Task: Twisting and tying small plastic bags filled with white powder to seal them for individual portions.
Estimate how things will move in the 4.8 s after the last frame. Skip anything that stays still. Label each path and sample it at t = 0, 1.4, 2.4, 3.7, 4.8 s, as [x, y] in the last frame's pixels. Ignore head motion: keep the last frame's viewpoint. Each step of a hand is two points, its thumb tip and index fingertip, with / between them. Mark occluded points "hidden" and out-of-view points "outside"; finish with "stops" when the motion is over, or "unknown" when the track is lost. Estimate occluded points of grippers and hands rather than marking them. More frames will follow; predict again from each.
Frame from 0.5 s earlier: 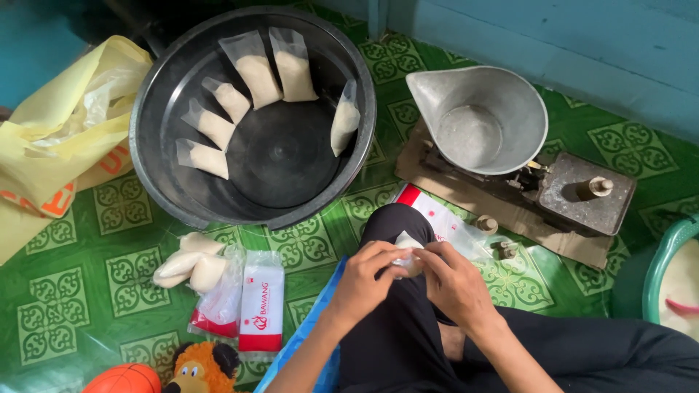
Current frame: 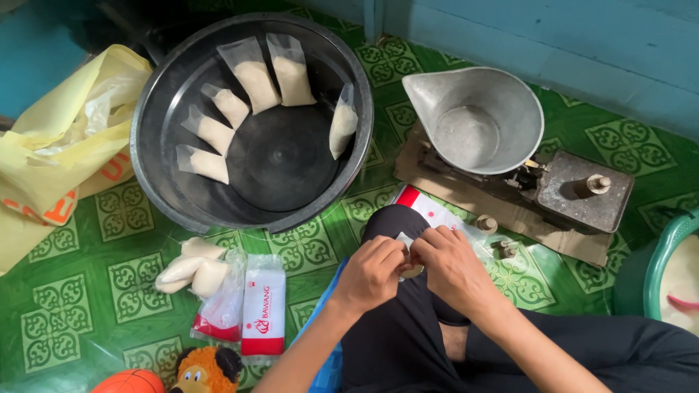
left hand: [407, 254]/[400, 269] [393, 253]/[398, 259] [413, 279]/[406, 261] [405, 279]/[409, 267] [393, 282]/[397, 273]
right hand: [422, 249]/[420, 260] [419, 262]/[414, 258] [419, 264]/[420, 256] [426, 267]/[420, 267] [436, 258]/[424, 255]

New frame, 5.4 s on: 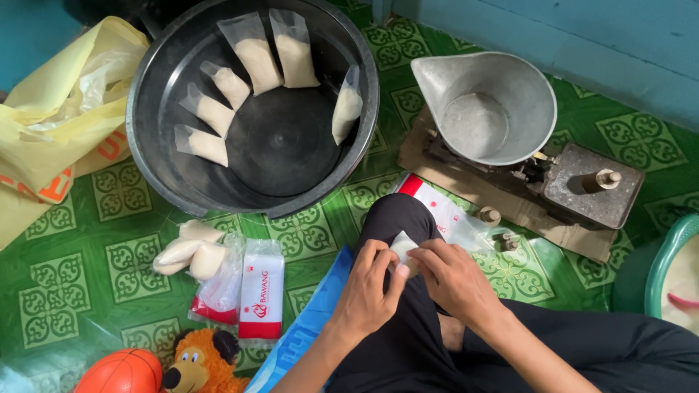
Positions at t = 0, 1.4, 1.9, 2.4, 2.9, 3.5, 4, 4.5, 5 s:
left hand: [406, 272]/[397, 265] [401, 267]/[405, 269] [407, 254]/[398, 259] [408, 253]/[389, 247] [408, 256]/[402, 254] [409, 257]/[398, 239] [399, 252]/[389, 234] [403, 255]/[407, 243] [397, 252]/[390, 257]
right hand: [420, 265]/[413, 254] [429, 250]/[421, 249] [406, 247]/[417, 256] [407, 253]/[406, 248] [408, 246]/[403, 243] [407, 249]/[402, 248] [410, 250]/[406, 256] [404, 255]/[411, 259] [408, 247]/[407, 253]

